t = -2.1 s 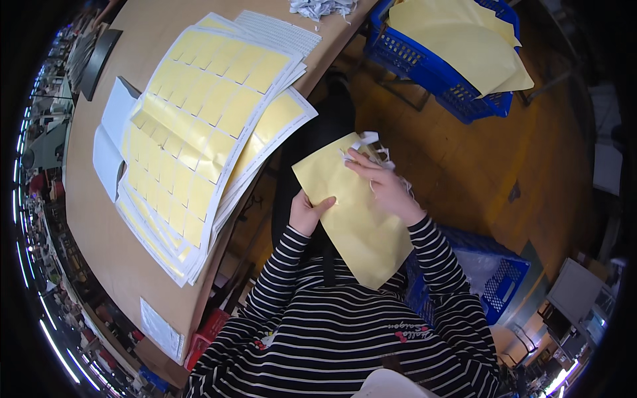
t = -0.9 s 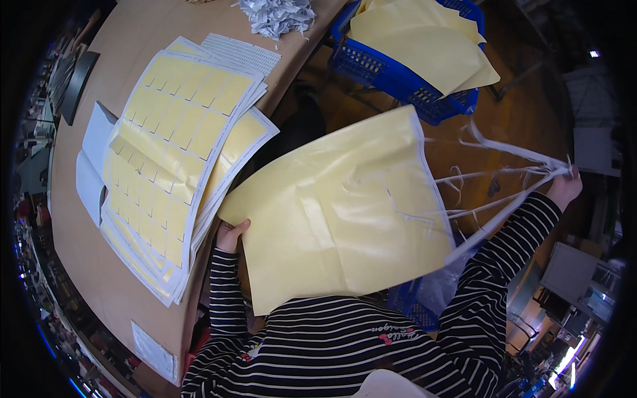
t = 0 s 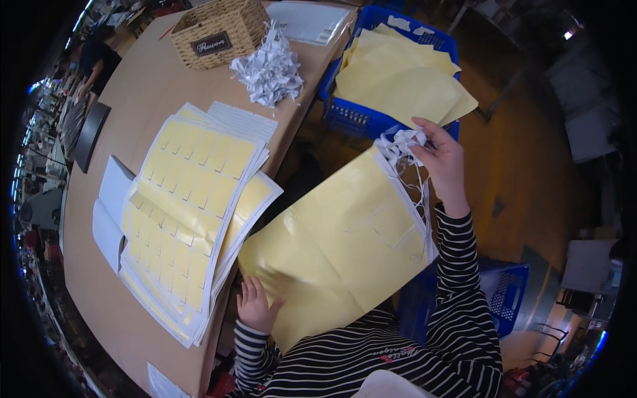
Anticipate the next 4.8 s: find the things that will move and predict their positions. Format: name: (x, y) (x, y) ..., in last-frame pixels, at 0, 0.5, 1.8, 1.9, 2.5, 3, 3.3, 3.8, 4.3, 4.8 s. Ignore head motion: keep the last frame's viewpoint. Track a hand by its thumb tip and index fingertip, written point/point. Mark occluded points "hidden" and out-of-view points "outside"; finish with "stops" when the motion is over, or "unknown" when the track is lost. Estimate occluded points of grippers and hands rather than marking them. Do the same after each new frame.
yellow backing sheet: (336, 247) (360, 242) (405, 146) (401, 152) (335, 197) (318, 210) (356, 240) (362, 269) (347, 255) (347, 247)
bunch of white sticker trim strips: (403, 146) (484, 133) (371, 173) (362, 187) (518, 163) (376, 195) (367, 163) (350, 178) (473, 122) (376, 201)
left hand: (277, 299)/(253, 275) (351, 177)/(350, 164) (365, 208)/(374, 186) (347, 219)/(353, 195) (318, 243)/(324, 223) (317, 269)/(313, 243) (342, 288)/(339, 248) (342, 286)/(338, 248) (302, 301)/(298, 271) (312, 278)/(311, 259)
right hand: (410, 147)/(412, 123) (513, 131)/(512, 102) (372, 239)/(352, 216) (362, 237)/(346, 207) (492, 217)/(512, 184) (354, 248)/(343, 225) (370, 199)/(363, 165) (352, 195)/(358, 158) (476, 122)/(496, 101) (420, 196)/(422, 169)

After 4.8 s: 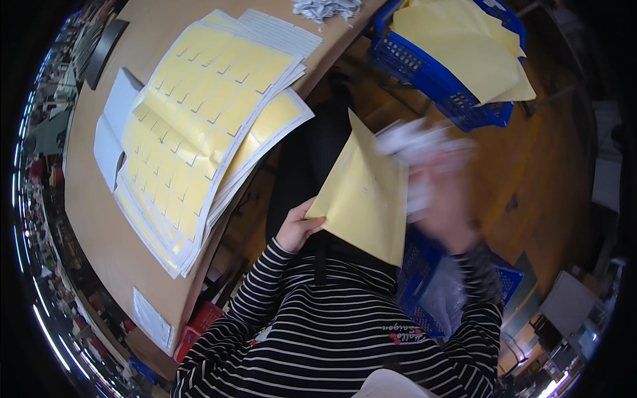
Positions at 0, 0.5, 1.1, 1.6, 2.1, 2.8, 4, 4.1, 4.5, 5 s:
yellow backing sheet: (366, 194) (353, 168) (344, 169) (439, 127) hidden (456, 32) stops
bunch of white sticker trim strips: (418, 154) (391, 145) (385, 132) (472, 217) (469, 221) (494, 187) (349, 165) (314, 168) (258, 185) (282, 190)
left hand: (322, 220)/(324, 198) (327, 210)/(330, 195) (307, 222)/(312, 209) (443, 121)/(454, 118) unknown
right hand: (467, 166)/(479, 137) (389, 150)/(393, 130) (386, 132)/(387, 116) (478, 220)/(483, 206) (470, 227)/(483, 213) (502, 199)/(508, 179) (362, 156)/(345, 137) (322, 161)/(311, 145) (269, 193)/(249, 160) (297, 176)/(304, 172)

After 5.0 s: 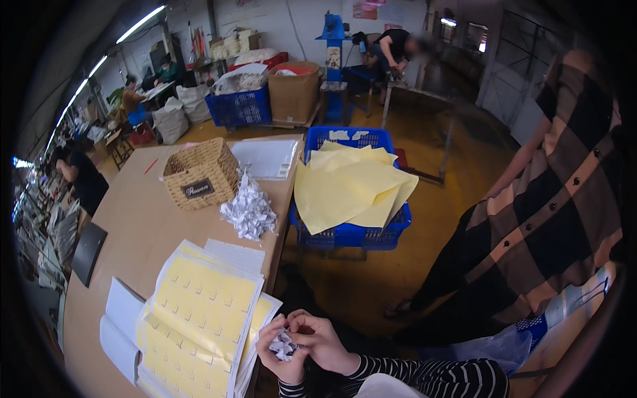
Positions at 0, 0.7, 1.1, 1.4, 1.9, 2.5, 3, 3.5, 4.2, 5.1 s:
bunch of white sticker trim strips: (283, 345) (210, 367) (297, 342) (297, 335) (308, 330) (317, 329) (294, 343) (294, 346) (270, 353) (297, 330)
left hand: (300, 343)/(279, 334) (175, 360)/(187, 357) (261, 347)/(256, 327) (265, 343)/(262, 339) (293, 341)/(285, 331) (307, 334)/(301, 326) (278, 336)/(282, 333) (301, 339)/(297, 329) (249, 336)/(258, 338) (282, 336)/(284, 315)
right hand: (288, 336)/(291, 332) (283, 370)/(269, 367) (283, 346)/(272, 330) (281, 338)/(266, 315) (291, 328)/(280, 311) (306, 319)/(293, 306) (302, 328)/(298, 326) (296, 333)/(289, 322) (294, 344)/(284, 338) (305, 322)/(305, 308)

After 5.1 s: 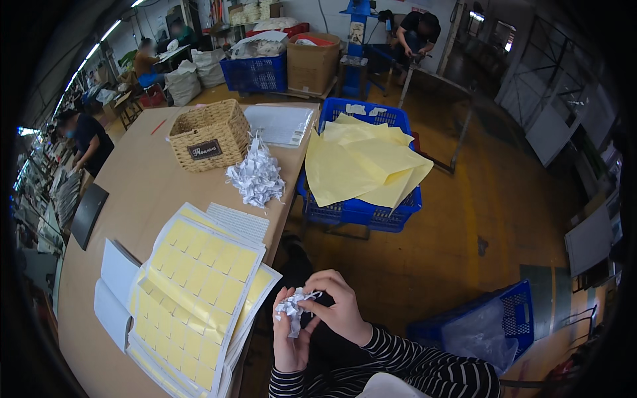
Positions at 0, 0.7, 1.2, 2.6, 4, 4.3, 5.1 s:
bunch of white sticker trim strips: (295, 307) (237, 306) (299, 314) (255, 159) stops
yellow label sheet with L-shaped marks: (191, 296) (191, 296) (191, 296) (202, 296) (204, 303) (199, 302) (193, 304)
left hand: (279, 313)/(283, 291) (222, 311)/(223, 309) (289, 331)/(251, 287) (184, 382)/(170, 382) (218, 397)/(196, 397) outside (186, 383)/(174, 386)
right hand: (304, 300)/(306, 285) (349, 271)/(348, 261) (310, 311)/(305, 304) (264, 119)/(261, 114) (265, 170)/(259, 168) (261, 169)/(254, 165) (305, 264)/(298, 262)

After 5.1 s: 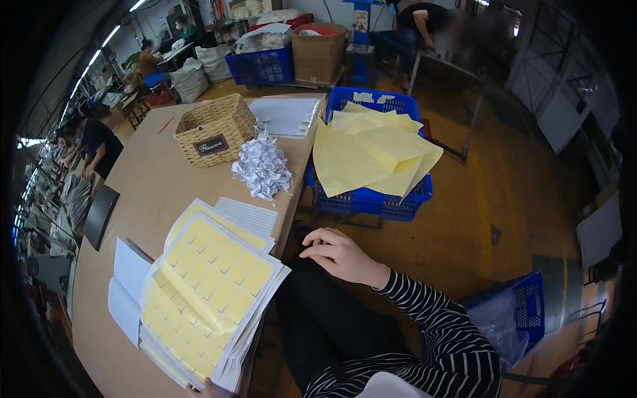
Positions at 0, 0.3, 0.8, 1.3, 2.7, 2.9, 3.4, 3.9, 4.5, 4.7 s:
yellow label sheet with L-shaped marks: (206, 298) (215, 305) (212, 304) (293, 224) (409, 209) (410, 228) (347, 252) (332, 284) (321, 279) (321, 279)
yellow label sheet with white grid: hidden hidden hidden (255, 301) (225, 289) (192, 277) (211, 296) stops
left hand: (198, 376)/(187, 380) (192, 382)/(184, 383) (187, 355)/(184, 348) (374, 276)/(372, 253) (154, 324)/(138, 300) (133, 309)/(121, 290) (178, 341)/(166, 327) (318, 301)/(327, 301) (314, 306)/(325, 308) (316, 307)/(327, 309)
right hand: (313, 257)/(306, 256) (315, 266)/(308, 264) (300, 291)/(288, 286) (375, 278)/(377, 254) (481, 237)/(490, 226) (484, 242)/(482, 232) (368, 277)/(370, 276) (333, 306)/(328, 296) (323, 307)/(325, 305) (325, 308)/(326, 305)

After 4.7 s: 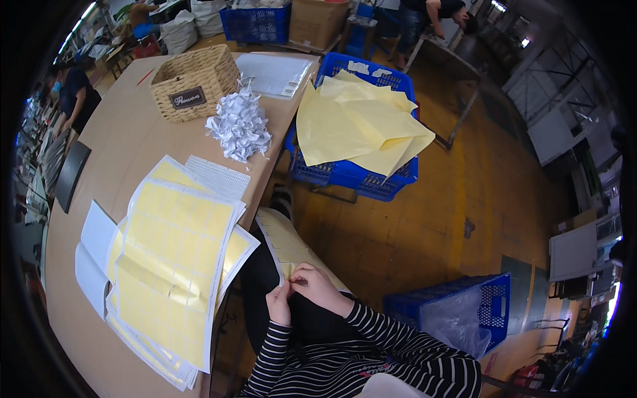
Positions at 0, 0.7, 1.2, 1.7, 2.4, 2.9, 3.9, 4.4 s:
yellow label sheet with L-shaped marks: (292, 253) (290, 254) (287, 246) (285, 248) (299, 257) (299, 270) (301, 279) (300, 278)
white sticker trim strips: hidden hidden (291, 271) (294, 263) (306, 273) (321, 239) (282, 293) (305, 284)
left hand: (284, 282)/(294, 284) (291, 284)/(296, 285) (293, 281)/(289, 273) (283, 277)/(282, 272) (293, 291)/(294, 294) (287, 305)/(290, 306) (293, 317)/(284, 300) (280, 293)/(268, 270)
right hand: (293, 284)/(294, 281) (294, 285)/(295, 283) (295, 275)/(294, 275) (298, 268)/(300, 260) (321, 258)/(320, 247) (343, 229)/(346, 227) (285, 287)/(275, 285) (304, 278)/(295, 281)

